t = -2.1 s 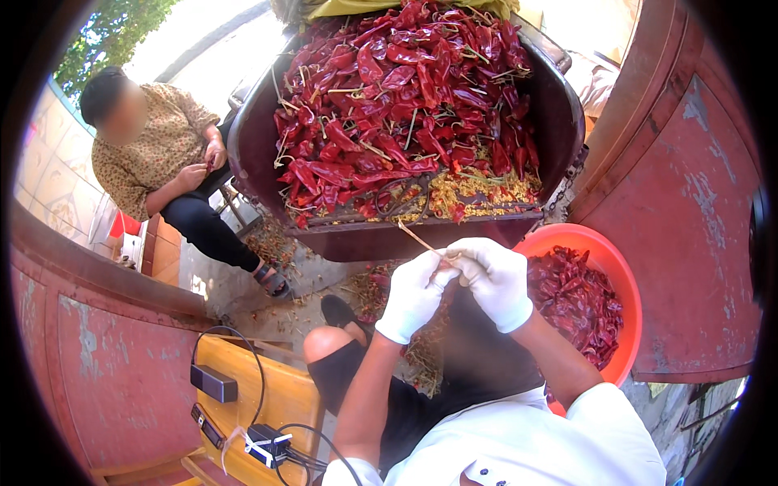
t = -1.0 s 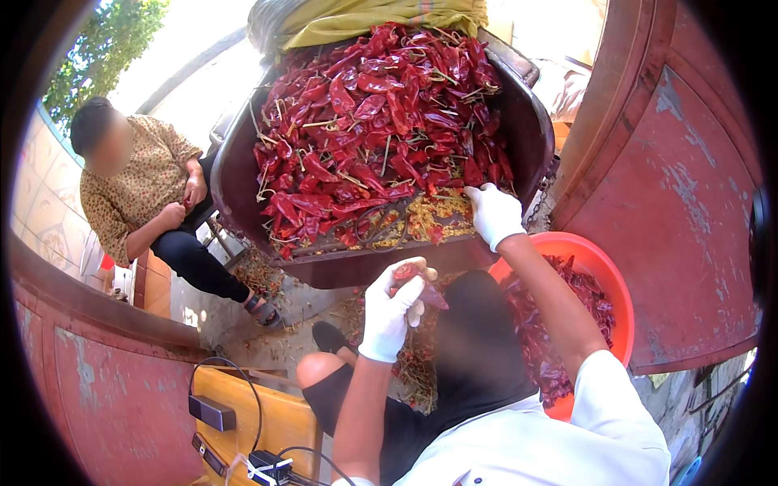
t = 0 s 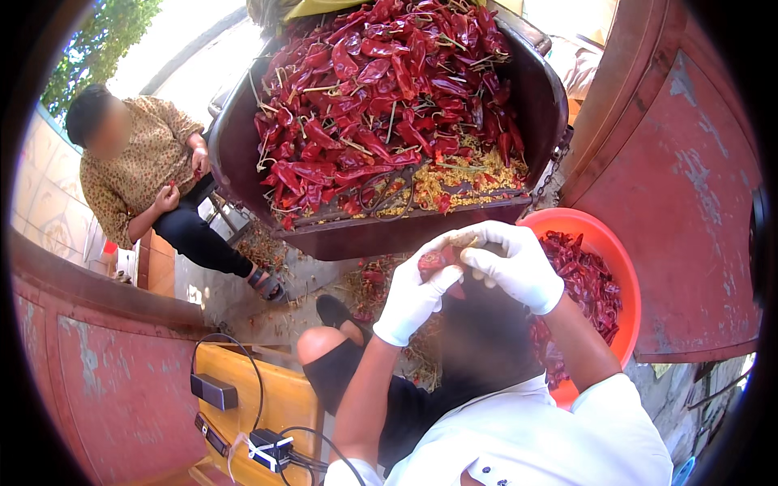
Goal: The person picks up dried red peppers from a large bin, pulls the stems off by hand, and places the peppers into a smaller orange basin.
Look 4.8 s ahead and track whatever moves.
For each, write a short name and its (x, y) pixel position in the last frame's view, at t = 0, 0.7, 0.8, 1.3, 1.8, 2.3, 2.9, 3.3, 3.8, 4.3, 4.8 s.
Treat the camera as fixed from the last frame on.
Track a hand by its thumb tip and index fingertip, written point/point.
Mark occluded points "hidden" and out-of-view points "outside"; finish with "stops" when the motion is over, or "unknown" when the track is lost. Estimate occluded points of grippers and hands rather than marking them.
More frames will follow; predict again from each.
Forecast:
dark metal scissors: (389, 194) (389, 194) (389, 194) (389, 194) (389, 194) (389, 194) (389, 194) (397, 202) (408, 195) (438, 240) (461, 256)
dried red pepper: (435, 267) (439, 284) (440, 284) (424, 293) (447, 300) (581, 280) (537, 285) (501, 287) (502, 271) (507, 234) (508, 242)
small dried red pepper: (452, 253) (462, 270) (460, 268) (444, 277) (460, 292) hidden hidden hidden hidden hidden hidden
left hand: (458, 268)/(450, 235) (458, 278)/(456, 263) (457, 276)/(453, 260) (441, 287)/(432, 266) (462, 304)/(433, 261) (528, 261)/(516, 239) (387, 211)/(375, 187) (397, 226)/(380, 200) (419, 243)/(397, 196) (446, 267)/(436, 242) (452, 279)/(456, 241)
right hand: (466, 254)/(457, 244) (475, 242)/(462, 240) (476, 240)/(462, 237) (462, 288)/(455, 254) (450, 316)/(451, 285) (594, 258)/(585, 247) (537, 272)/(526, 259) (497, 283)/(491, 272) (493, 268)/(487, 255) (493, 233)/(491, 223) (496, 247)/(491, 232)

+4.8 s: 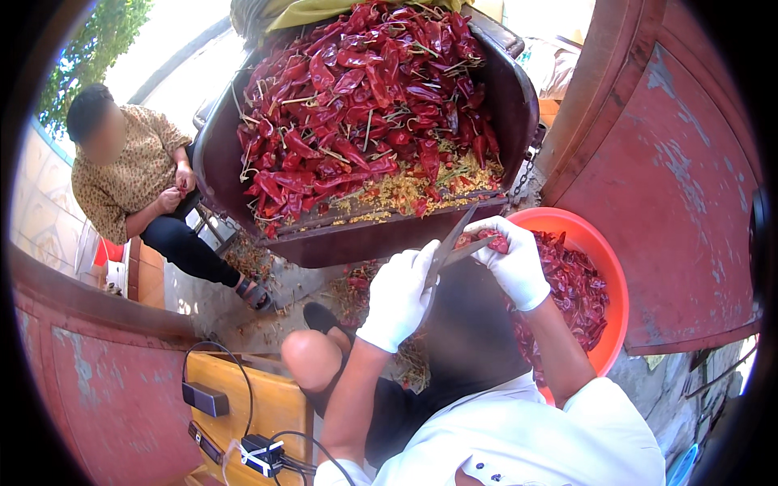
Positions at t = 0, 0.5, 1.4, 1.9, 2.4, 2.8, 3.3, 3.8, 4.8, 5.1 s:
dark metal scissors: (439, 256) (440, 258) (437, 259) (423, 261) (423, 271) (375, 231) (323, 149) (260, 92) (257, 100) (257, 100)
dried red pepper: (486, 242) (481, 248) (469, 261) (451, 264) (447, 267) (401, 265) (355, 188) (283, 79) (430, 227) hidden
left hand: (433, 279)/(435, 242) (425, 275)/(432, 243) (436, 277)/(430, 262) (429, 287)/(410, 259) (407, 311)/(406, 278) (368, 282)/(354, 256) (332, 263)/(317, 242) (351, 266)/(339, 247) (383, 229)/(380, 217) (385, 238)/(382, 225)
right hand: (475, 247)/(469, 232) (472, 254)/(463, 238) (450, 259)/(456, 248) (441, 263)/(437, 249) (432, 255)/(428, 253) (388, 267)/(380, 253) (332, 174)/(329, 175) (271, 93)/(270, 89) (474, 225)/(480, 205) (428, 174)/(443, 159)

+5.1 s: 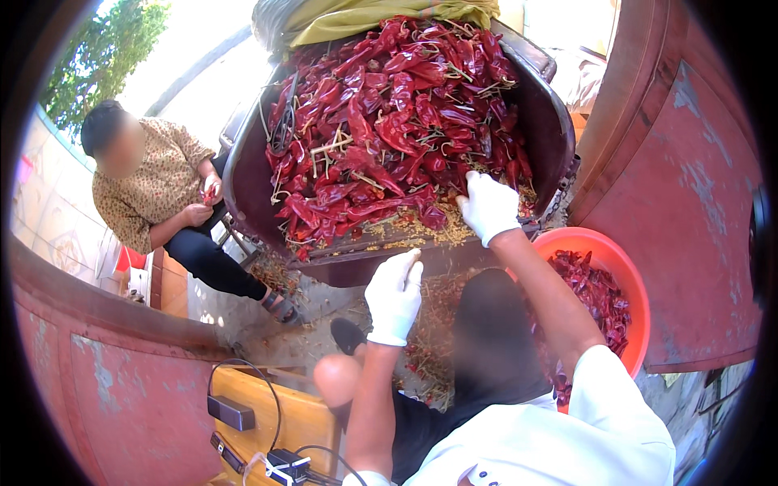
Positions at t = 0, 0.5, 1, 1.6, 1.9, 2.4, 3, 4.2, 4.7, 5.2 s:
dried red pepper: hidden (480, 206) (432, 279) (387, 288) (370, 282) hidden hidden (369, 301) (369, 304) (386, 311)
dried red pepper: (430, 211) (430, 211) (430, 211) (430, 211) (430, 211) (441, 282) (436, 297) (353, 275) (349, 281) hidden
left hand: (417, 266)/(413, 253) (430, 269)/(425, 252) (443, 286)/(438, 265) (375, 272)/(374, 257) (385, 266)/(382, 255) (446, 288)/(438, 262) (457, 305)/(453, 289) (345, 280)/(368, 257) (346, 282)/(340, 260) (349, 286)/(359, 287)
right hand: (458, 198)/(473, 183) (479, 234)/(488, 225) (448, 294)/(450, 284) (435, 231)/(447, 211) (440, 226)/(446, 209) (457, 277)/(453, 269) (458, 293)/(450, 284) (517, 269)/(512, 260) (443, 322)/(440, 317) (444, 314)/(442, 311)

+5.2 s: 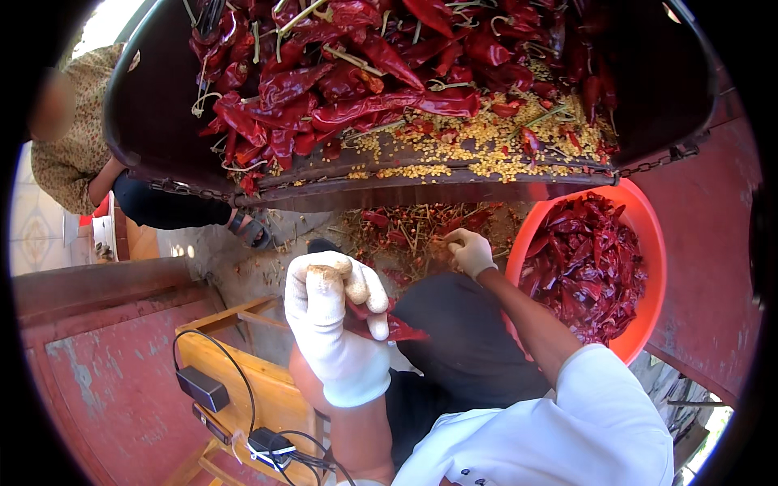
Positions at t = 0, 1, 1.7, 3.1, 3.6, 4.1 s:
dried red pepper: (387, 323) (481, 300) hidden hidden hidden hidden
dried red pepper: hidden (504, 286) (517, 297) hidden hidden hidden
left hand: (315, 276)/(336, 268) (515, 298)/(506, 258) (513, 298)/(514, 291) (374, 298)/(397, 249) (295, 344)/(319, 289) (268, 352)/(280, 309)
right hand: (450, 245)/(447, 240) (536, 288)/(504, 261) (536, 286)/(528, 278) (462, 244)/(459, 232) (470, 226)/(479, 211) (417, 232)/(412, 230)

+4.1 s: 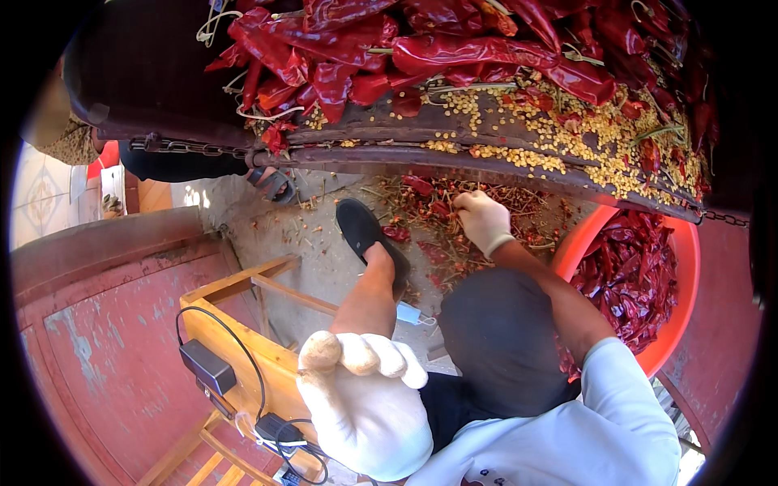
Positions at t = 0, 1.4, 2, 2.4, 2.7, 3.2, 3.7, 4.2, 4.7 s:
long dried red pepper: hidden hidden (601, 260) (614, 454) (677, 350) (628, 355) (688, 351) hidden hidden
dried red pepper with stem: hidden (448, 203) (569, 326) (630, 400) (607, 360) (582, 398) (652, 339) (650, 355) (642, 334)
left hand: (296, 386)/(316, 336) (355, 386)/(397, 330) (512, 334)/(515, 286) (593, 384)/(644, 370) (609, 374)/(616, 337) (597, 402)/(619, 365) (664, 352)/(672, 319) (636, 352)/(670, 331) (601, 337)/(639, 314)
right hand: (465, 208)/(460, 205) (455, 209)/(449, 195) (587, 312)/(594, 256) (633, 452)/(624, 380) (671, 377)/(684, 314) (624, 379)/(618, 343) (694, 359)/(697, 337) (659, 374)/(670, 361) (635, 366)/(639, 351)

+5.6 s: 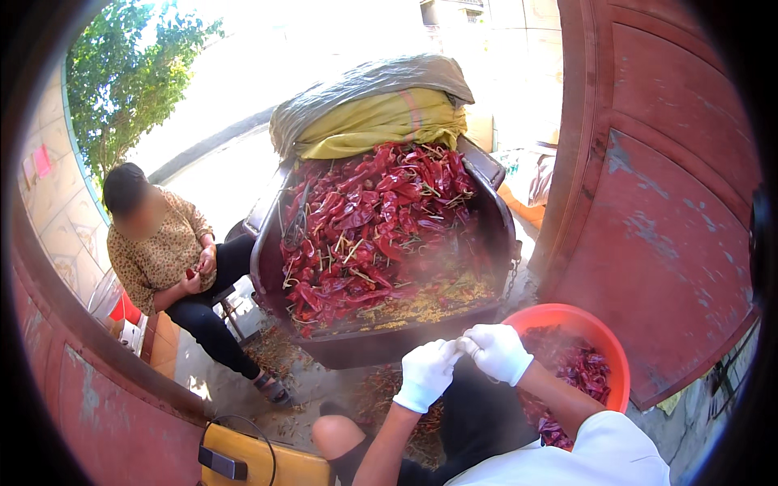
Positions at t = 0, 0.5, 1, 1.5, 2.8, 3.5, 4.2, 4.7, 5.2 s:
dried red pepper with stem: (461, 346) (507, 325) (520, 328) (458, 346) (461, 364) (458, 360) (481, 334) hidden hidden
left hand: (458, 351)/(457, 346) (425, 341)/(437, 344) (505, 351)/(495, 319) (460, 347)/(454, 330) (457, 359)/(456, 350) (463, 366)/(459, 352) (476, 343)/(475, 328) (367, 335)/(373, 324) (374, 333)/(379, 324)
right hand: (462, 340)/(467, 344) (520, 303)/(505, 318) (546, 312)/(523, 315) (479, 345)/(459, 345) (469, 354)/(466, 339) (467, 354)/(464, 344) (515, 339)/(509, 335) (420, 392)/(413, 365) (415, 296)/(419, 282)

